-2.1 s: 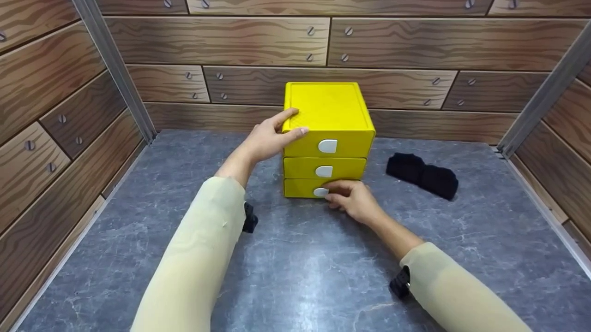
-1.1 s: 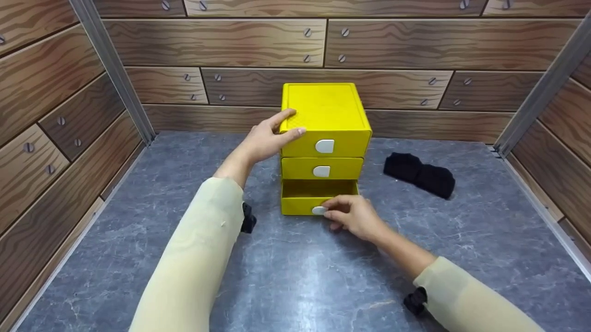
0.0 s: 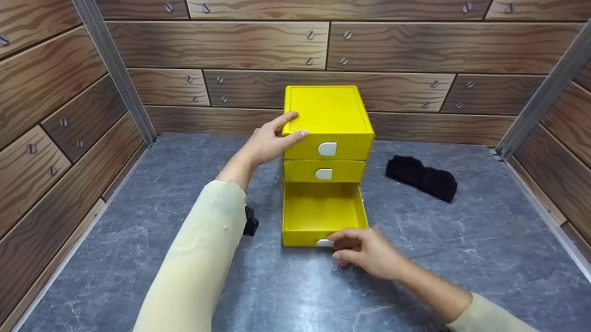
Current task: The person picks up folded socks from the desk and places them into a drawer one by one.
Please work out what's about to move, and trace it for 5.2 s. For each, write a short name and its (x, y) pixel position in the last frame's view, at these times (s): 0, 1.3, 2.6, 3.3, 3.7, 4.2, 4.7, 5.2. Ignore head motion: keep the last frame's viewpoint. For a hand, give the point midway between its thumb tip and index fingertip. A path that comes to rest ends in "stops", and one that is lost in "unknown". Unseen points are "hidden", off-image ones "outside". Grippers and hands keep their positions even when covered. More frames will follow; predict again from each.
folded black sock: (438, 184) (438, 184) (439, 184) (438, 187) (440, 192) (416, 191) (346, 202) (315, 208)
right hand: (337, 249) (420, 192) (439, 185) (440, 188) (441, 191) (425, 189) (355, 201) (324, 208)

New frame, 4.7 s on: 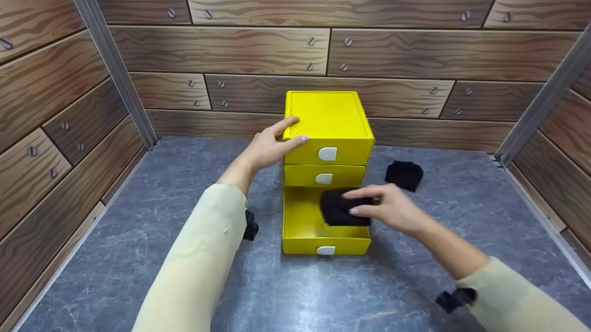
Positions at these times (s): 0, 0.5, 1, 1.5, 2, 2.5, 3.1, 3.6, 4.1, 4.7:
folded black sock: (345, 207) (315, 213) (305, 225) stops
right hand: (354, 206) (324, 213) (312, 225) (313, 228) (320, 223) (364, 207) (418, 168) (420, 164) (412, 174) (412, 179)

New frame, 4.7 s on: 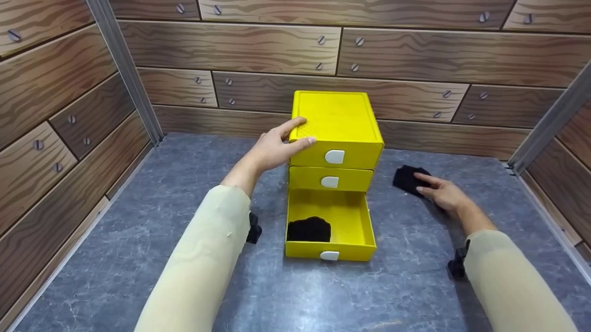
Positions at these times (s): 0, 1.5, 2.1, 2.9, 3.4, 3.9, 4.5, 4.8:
folded black sock: (412, 181) (404, 201) (379, 212) (349, 225) (348, 229) stops
right hand: (420, 184) (413, 207) (390, 216) (359, 230) (357, 238) (360, 237) (364, 237) (346, 266)

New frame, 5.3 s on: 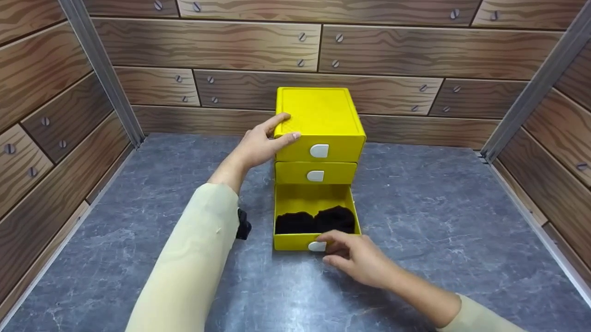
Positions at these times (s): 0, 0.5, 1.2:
yellow plastic drawer with white handle: (317, 237) (313, 224) (313, 202)
right hand: (326, 253) (323, 241) (322, 218)

